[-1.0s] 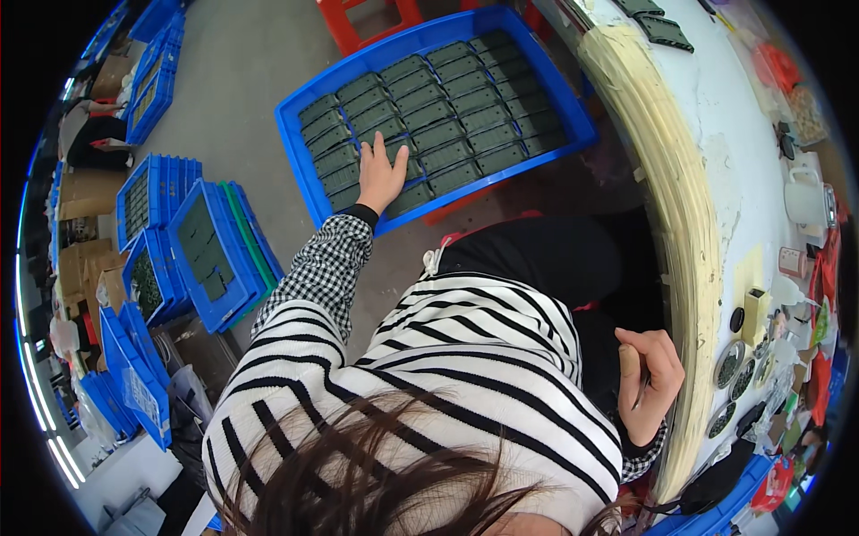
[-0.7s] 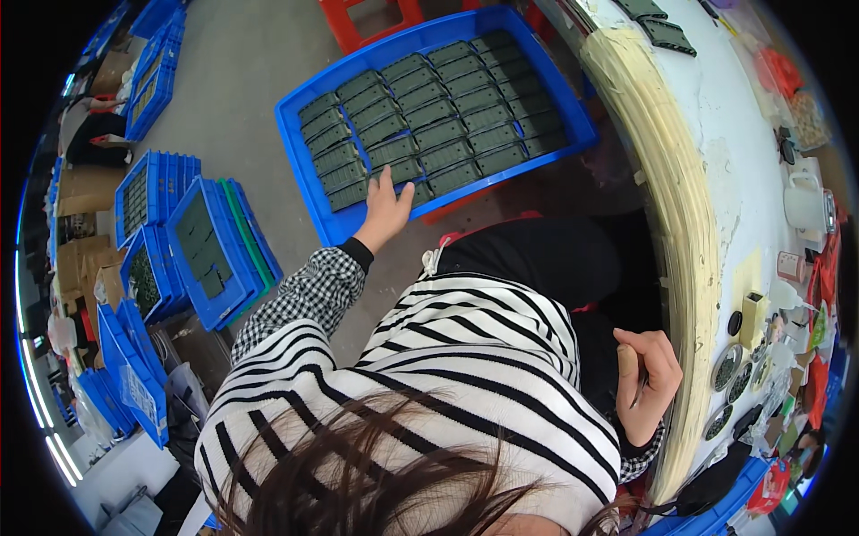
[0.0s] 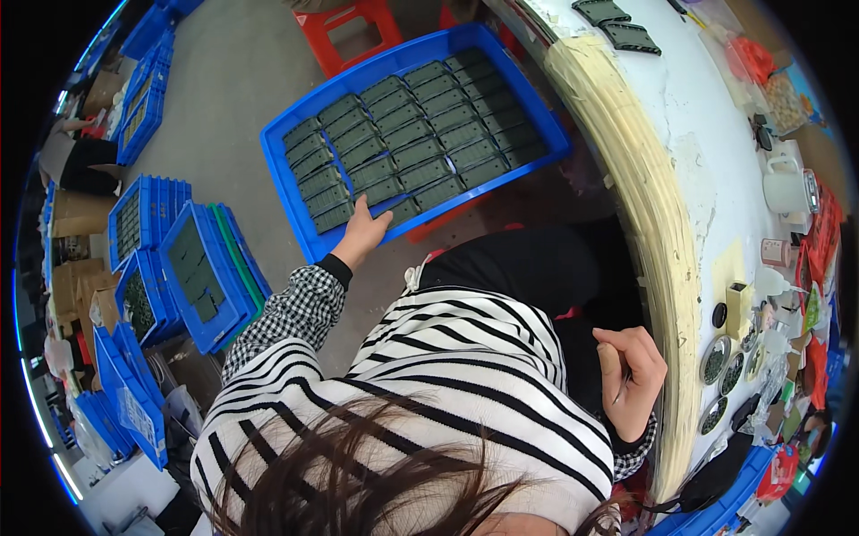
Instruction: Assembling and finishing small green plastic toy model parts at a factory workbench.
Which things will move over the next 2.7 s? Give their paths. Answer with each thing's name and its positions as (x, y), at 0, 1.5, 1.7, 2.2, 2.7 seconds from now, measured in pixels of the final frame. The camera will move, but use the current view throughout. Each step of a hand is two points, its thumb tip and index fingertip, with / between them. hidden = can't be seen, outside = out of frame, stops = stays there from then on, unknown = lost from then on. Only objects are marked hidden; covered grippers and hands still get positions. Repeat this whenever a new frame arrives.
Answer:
dark green plastic model part: (380, 193) (344, 242) (348, 236) (352, 235) hidden
left hand: (389, 212)/(364, 197) (344, 254)/(335, 235) (350, 248)/(341, 230) (348, 244)/(343, 235) (384, 215)/(383, 184)

